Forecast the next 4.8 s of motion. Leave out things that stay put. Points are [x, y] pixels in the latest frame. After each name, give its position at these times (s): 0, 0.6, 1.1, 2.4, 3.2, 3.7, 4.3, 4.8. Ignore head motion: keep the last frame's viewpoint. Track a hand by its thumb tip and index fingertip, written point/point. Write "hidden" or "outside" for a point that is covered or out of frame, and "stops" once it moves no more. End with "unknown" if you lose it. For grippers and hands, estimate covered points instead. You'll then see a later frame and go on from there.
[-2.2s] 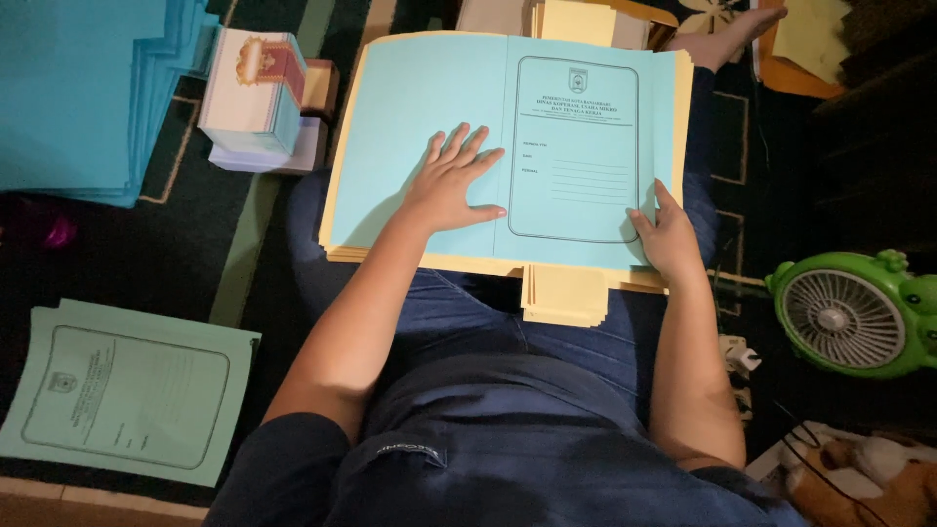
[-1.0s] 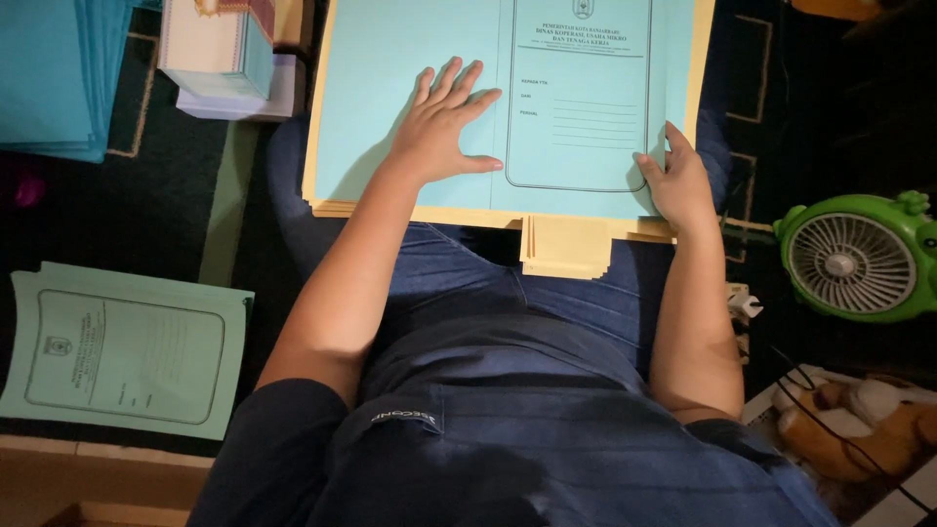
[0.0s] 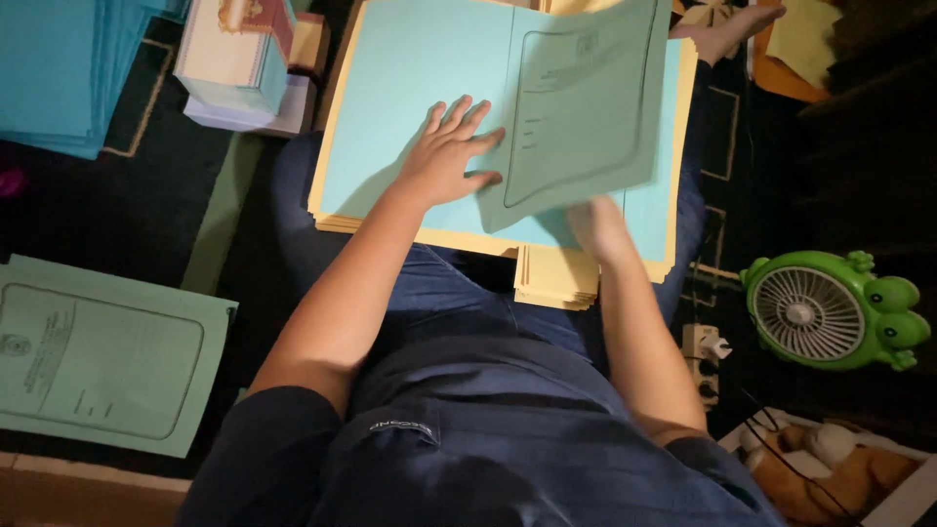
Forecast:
light blue printed folder: [574, 110] [495, 117] [490, 127] [489, 134] [500, 125] stops
left hand: [499, 178]/[503, 136] [237, 50]/[271, 23] [472, 136]/[478, 99] [468, 136]/[475, 102] [470, 132]/[475, 100] [517, 135]/[515, 98] stops
right hand: [575, 179]/[552, 166] [484, 215]/[491, 168] [481, 215]/[491, 171] [560, 173]/[579, 147] [658, 218]/[650, 179] [610, 162]/[636, 130] [619, 156]/[641, 127] [615, 147]/[636, 118]

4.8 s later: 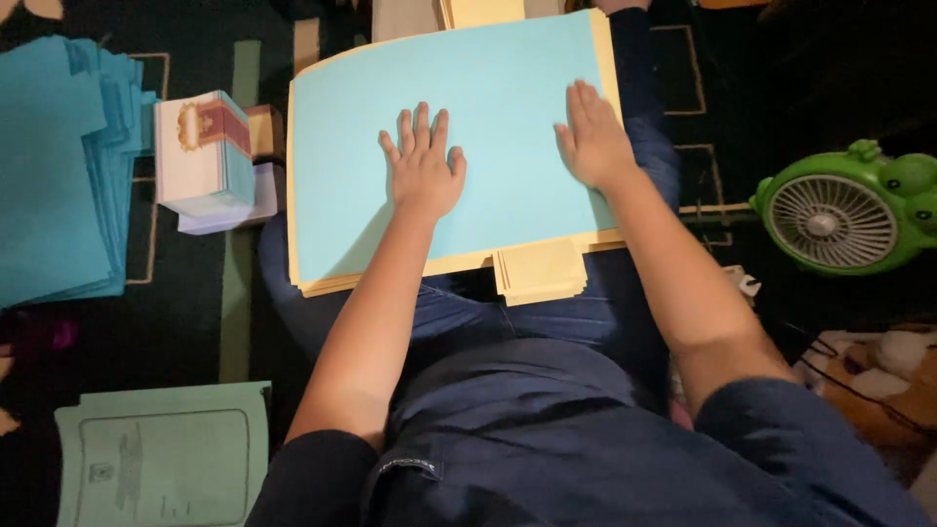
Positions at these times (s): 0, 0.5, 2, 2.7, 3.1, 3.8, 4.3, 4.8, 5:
light blue printed folder: [451, 143] [448, 143] [459, 144] [455, 163] [429, 181] [394, 190] stops
light blue printed folder: [164, 468] [164, 468] [164, 468] [164, 468] [164, 468] [185, 466] stops
left hand: [457, 147]/[442, 112] [456, 147]/[441, 111] [461, 103]/[447, 81] [413, 268]/[424, 242] [196, 399]/[196, 399] [226, 508]/outside outside [209, 508]/outside [200, 510]/outside
right hand: [560, 122]/[573, 85] [551, 52]/[554, 40] [566, 145]/[583, 106] [435, 202]/[427, 153] [357, 261]/[347, 205] [306, 422]/[266, 404] [304, 414]/[267, 404] [309, 427]/[267, 420] [311, 429]/[270, 422]

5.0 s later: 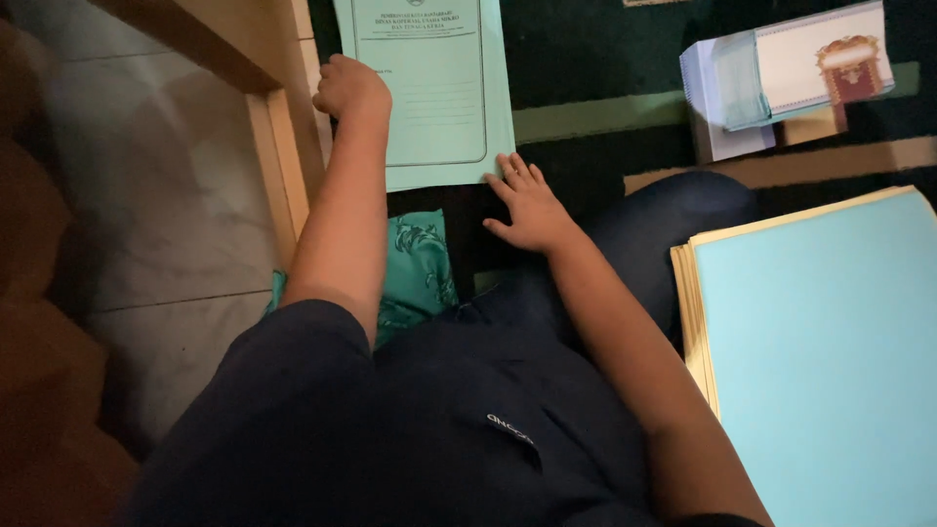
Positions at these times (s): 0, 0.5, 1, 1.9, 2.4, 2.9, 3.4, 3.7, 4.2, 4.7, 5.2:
light blue printed folder: [425, 73] [428, 69] [475, 79] [499, 88] [808, 204] [877, 515] [881, 508] [890, 516] [928, 523] [915, 511] [921, 502]
left hand: [367, 86]/[340, 72] [366, 79]/[343, 56] [395, 83]/[392, 82] [423, 76]/[420, 76] [679, 151]/[687, 141] outside/[661, 501] [824, 421]/[847, 421] [807, 417]/[832, 420] [846, 522]/[834, 504] [847, 523]/[838, 504] [853, 526]/[838, 501]
right hand: [485, 223]/[486, 173] [486, 224]/[488, 173] [525, 166]/[548, 135] [552, 166]/[548, 163] [747, 351]/[737, 350] outside outside outside outside outside outside

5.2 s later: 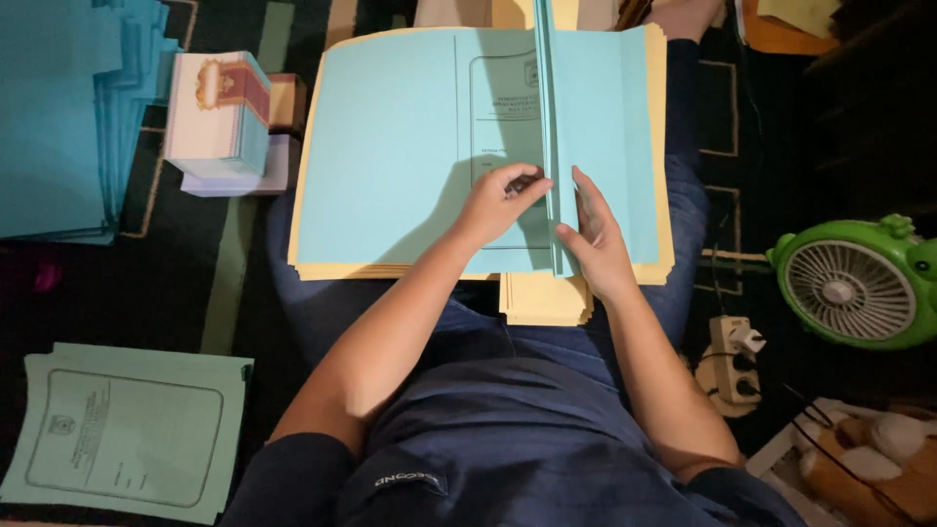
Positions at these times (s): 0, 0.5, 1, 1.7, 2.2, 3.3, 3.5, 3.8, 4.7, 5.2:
light blue printed folder: [520, 139] [539, 148] [527, 144] [390, 156] [161, 290] [129, 459] stops
light blue printed folder: hidden hidden hidden [534, 152] [648, 186] [526, 141] [570, 131] [559, 150] [549, 157] [548, 162]
left hand: [552, 186]/[543, 183] [542, 184]/[545, 188] [549, 175]/[548, 188] [307, 191]/[313, 181] [81, 255]/[57, 245] [223, 267]/[210, 251] [361, 224]/[363, 216] [466, 194]/[472, 166] [479, 209]/[473, 162] [479, 213]/[473, 164]
right hand: [557, 228]/[578, 173] [598, 210]/[597, 170] [542, 233]/[570, 173] [598, 210]/[604, 186] [710, 258]/[740, 283] [585, 215]/[603, 206] [623, 217]/[645, 191] [632, 218]/[650, 193] [622, 219]/[637, 189] [619, 225]/[637, 191]

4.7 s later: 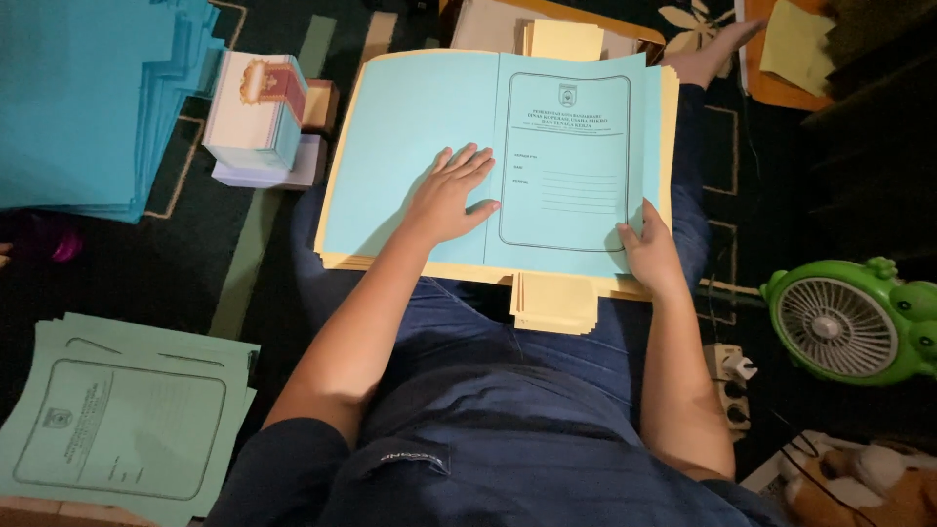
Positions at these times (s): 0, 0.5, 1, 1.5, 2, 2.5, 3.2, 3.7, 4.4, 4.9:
light blue printed folder: [567, 164] [565, 168] [563, 163] [562, 163] [560, 167] [558, 155] [490, 157] [480, 178] stops
left hand: [498, 205]/[495, 163] [498, 210]/[495, 165] [497, 209]/[495, 165] [497, 211]/[495, 167] [499, 215]/[496, 168] [494, 206]/[495, 167] [419, 149]/[426, 134] [466, 149]/[478, 126] [510, 171]/[512, 138] [509, 172]/[510, 139]
right hand: [629, 227]/[644, 202] [627, 231]/[645, 203] [624, 229]/[642, 201] [623, 229]/[643, 201] [638, 244]/[645, 226] [650, 188]/[624, 180] [460, 249]/[476, 189] [462, 244]/[478, 189] [507, 218]/[519, 181] [523, 210]/[544, 176]

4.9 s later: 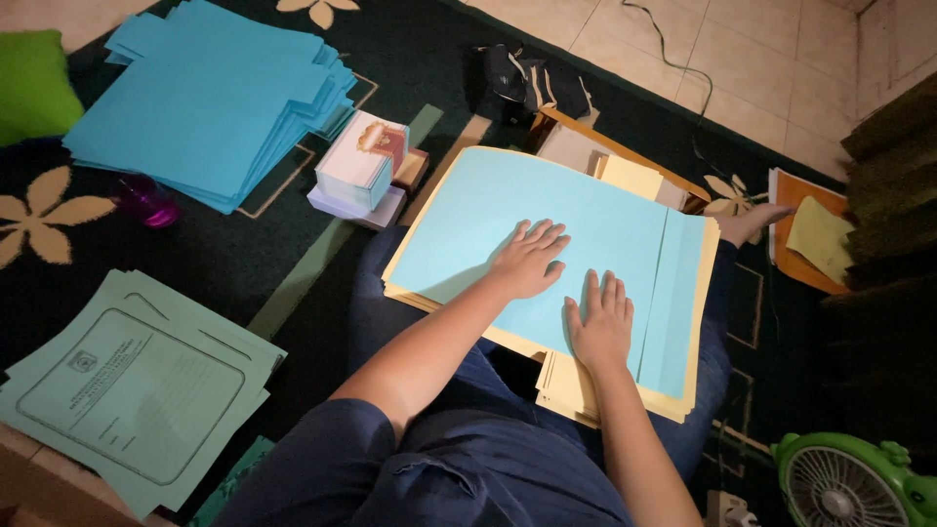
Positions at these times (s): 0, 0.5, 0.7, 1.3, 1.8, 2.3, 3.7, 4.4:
right hand: [568, 299]/[591, 276] [572, 299]/[602, 277] [580, 301]/[614, 279] [623, 326]/[653, 292] [642, 341]/[671, 326] [639, 357]/[668, 335] [642, 383]/[666, 337] [633, 377]/[661, 346]

